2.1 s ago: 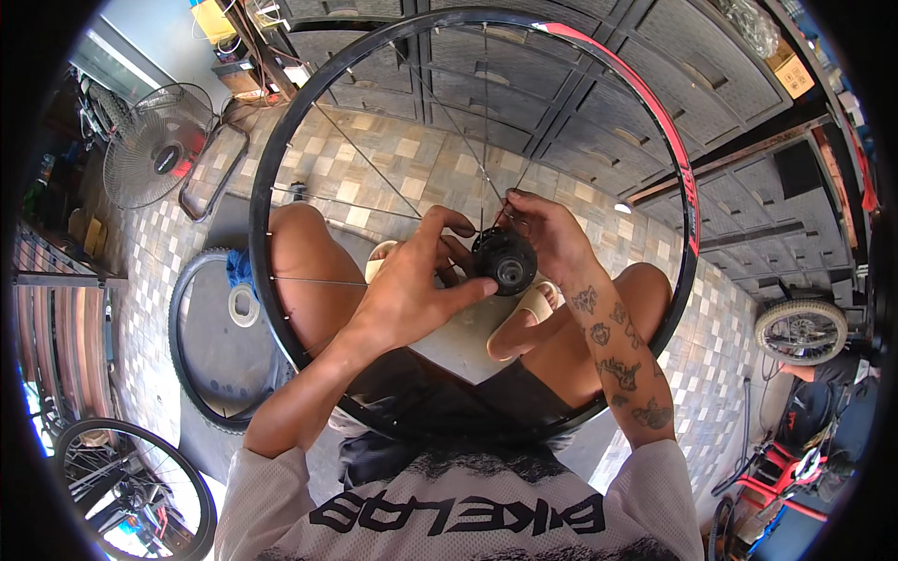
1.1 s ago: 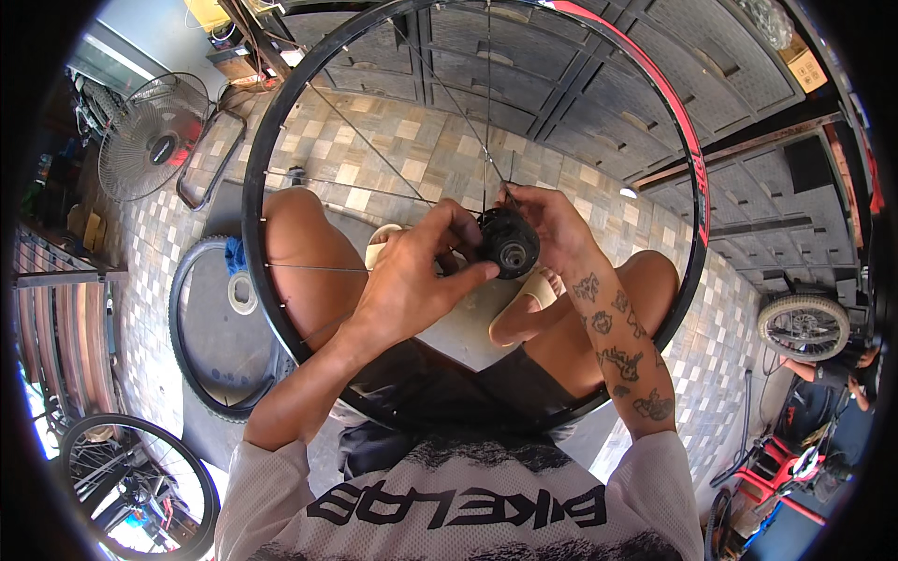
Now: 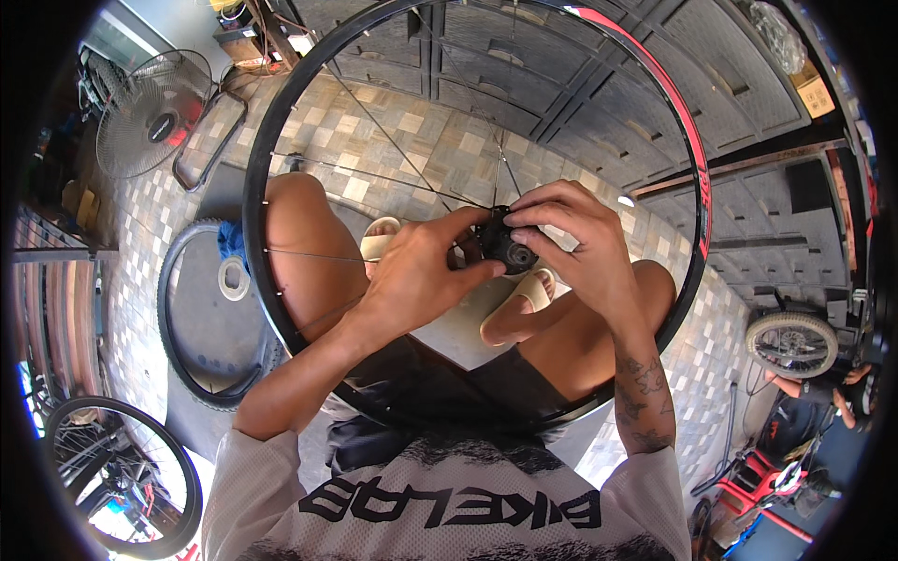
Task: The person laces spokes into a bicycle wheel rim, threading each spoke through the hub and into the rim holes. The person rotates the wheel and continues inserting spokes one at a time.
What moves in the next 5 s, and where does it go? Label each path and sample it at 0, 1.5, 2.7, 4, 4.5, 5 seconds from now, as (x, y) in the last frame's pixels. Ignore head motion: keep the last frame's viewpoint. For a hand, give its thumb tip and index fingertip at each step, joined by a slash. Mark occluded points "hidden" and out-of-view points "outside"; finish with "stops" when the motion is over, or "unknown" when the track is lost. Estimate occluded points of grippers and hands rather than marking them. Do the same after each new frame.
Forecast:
black and red bicycle wheel with hub: (488, 227) (464, 218) (486, 216) (540, 238) stops
thin metal spoke: (508, 171) (538, 167) (595, 178) (619, 177) stops
thin metal spoke: hidden hidden hidden hidden (465, 371) (557, 222)
left hand: (494, 273)/(484, 221) (448, 288)/(442, 244) (294, 289)/(294, 296) (507, 267)/(538, 244) (508, 308)/(544, 286) (517, 250)/(590, 197)
right hand: (526, 236)/(521, 216) (582, 152)/(573, 151) (558, 189)/(545, 193) (551, 201)/(517, 212) (551, 203)/(525, 208) (549, 203)/(524, 206)

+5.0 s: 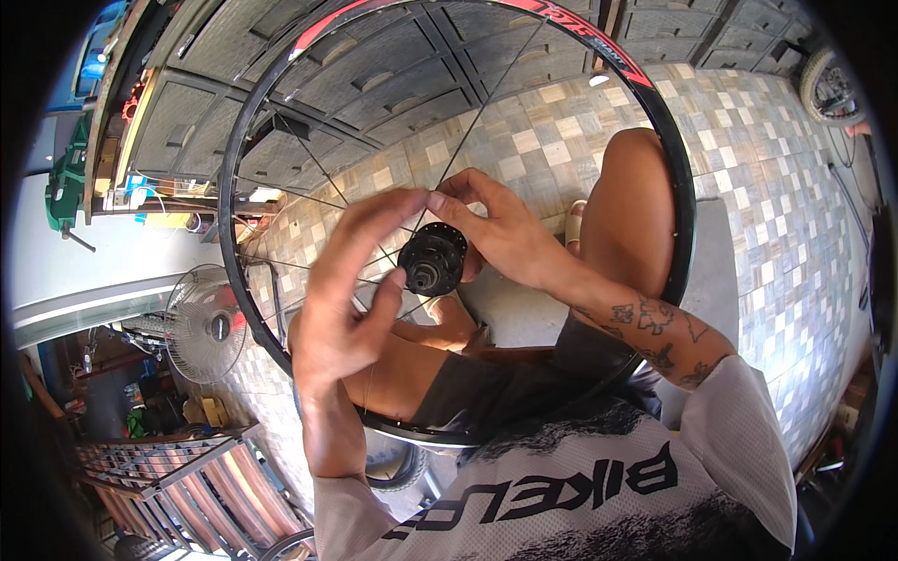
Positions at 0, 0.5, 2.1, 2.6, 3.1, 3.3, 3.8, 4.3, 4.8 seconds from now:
thin metal spoke: (484, 109) (418, 97) (473, 204) (459, 199) (438, 181) (436, 180) (437, 182) (447, 192) (410, 125)
left hand: (416, 273)/(416, 185) (431, 112)/(453, 113) (398, 139)/(389, 105) (445, 107)/(447, 91) (367, 75)/(382, 75) (360, 81)/(380, 77) (403, 117)/(405, 108) (409, 123)/(411, 111) (386, 107)/(388, 101)
right hand: (433, 199)/(442, 206) (469, 209)/(479, 222) (470, 160)/(464, 108) (474, 149)/(465, 99) (411, 44)/(417, 46) (366, 6)/outside outside (303, 10)/(345, 5) outside/(430, 34)

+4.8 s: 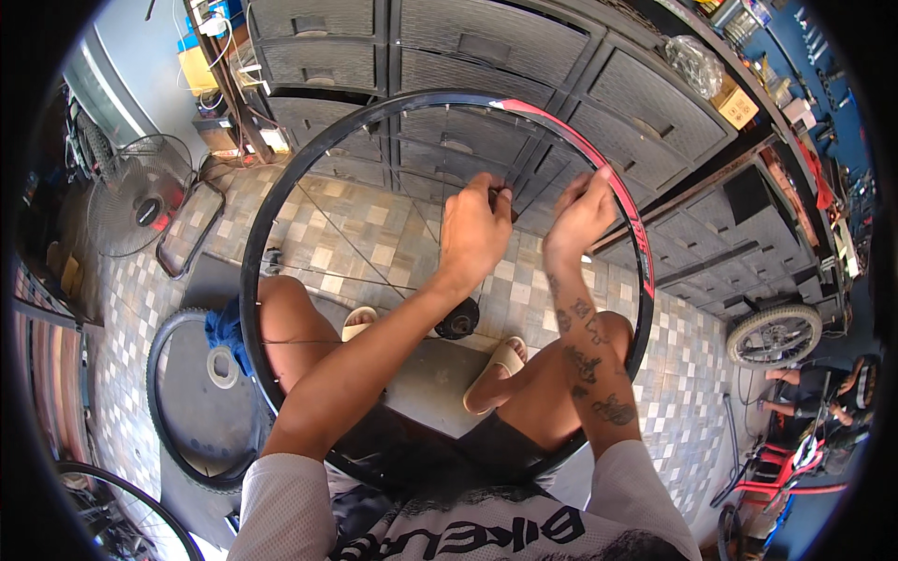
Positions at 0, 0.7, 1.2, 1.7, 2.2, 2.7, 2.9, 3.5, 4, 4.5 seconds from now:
thin metal spoke: (502, 217) (513, 176) (515, 168) stops
left hand: (503, 193)/(500, 188) (519, 188)/(514, 164) (518, 183)/(511, 156) (513, 186)/(512, 168) (516, 183)/(512, 162) stops
right hand: (595, 165)/(568, 177) (530, 120)/(514, 127) (527, 124)/(510, 125) (527, 122)/(512, 122) (527, 123)/(513, 126) (529, 125)/(515, 126) (528, 125)/(515, 126) stops

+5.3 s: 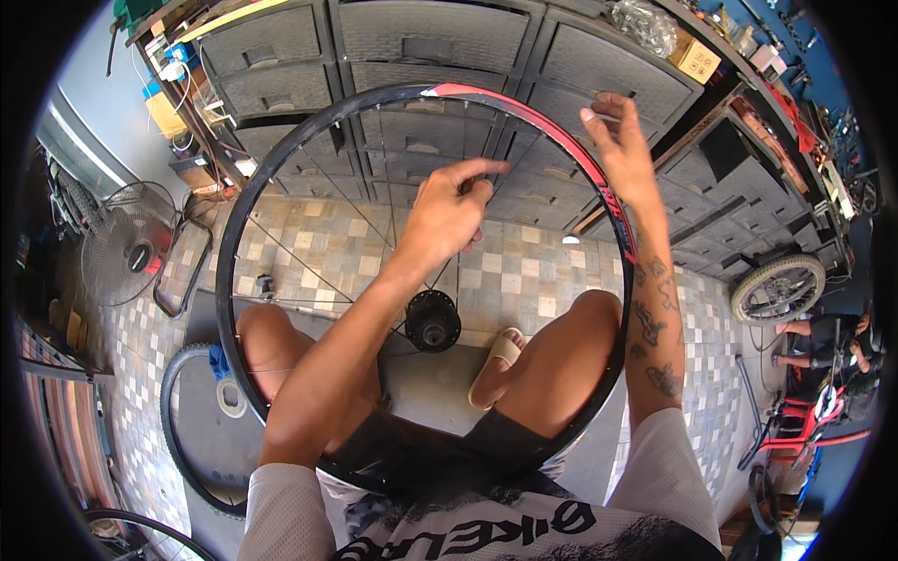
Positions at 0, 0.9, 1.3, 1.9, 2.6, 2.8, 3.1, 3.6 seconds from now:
thin metal spoke: (457, 266) (453, 265) (445, 286) (445, 282) (444, 268) (444, 268) (444, 265) hidden
thin metal spoke: (498, 189) (502, 162) (486, 197) (481, 195) (472, 191) (471, 188) (473, 182) hidden
left hand: (486, 184)/(504, 177) (507, 161)/(526, 117) (491, 186)/(515, 145) (486, 179)/(503, 141) (476, 179)/(488, 143) (472, 185)/(484, 151) (471, 186)/(482, 150) (478, 187)/(484, 161)
right hand: (586, 106)/(593, 106) (593, 73)/(588, 53) (594, 94)/(572, 82) (552, 107)/(529, 125) (514, 132)/(497, 132) (513, 127)/(499, 127) (533, 120)/(518, 122) (511, 132)/(501, 133)

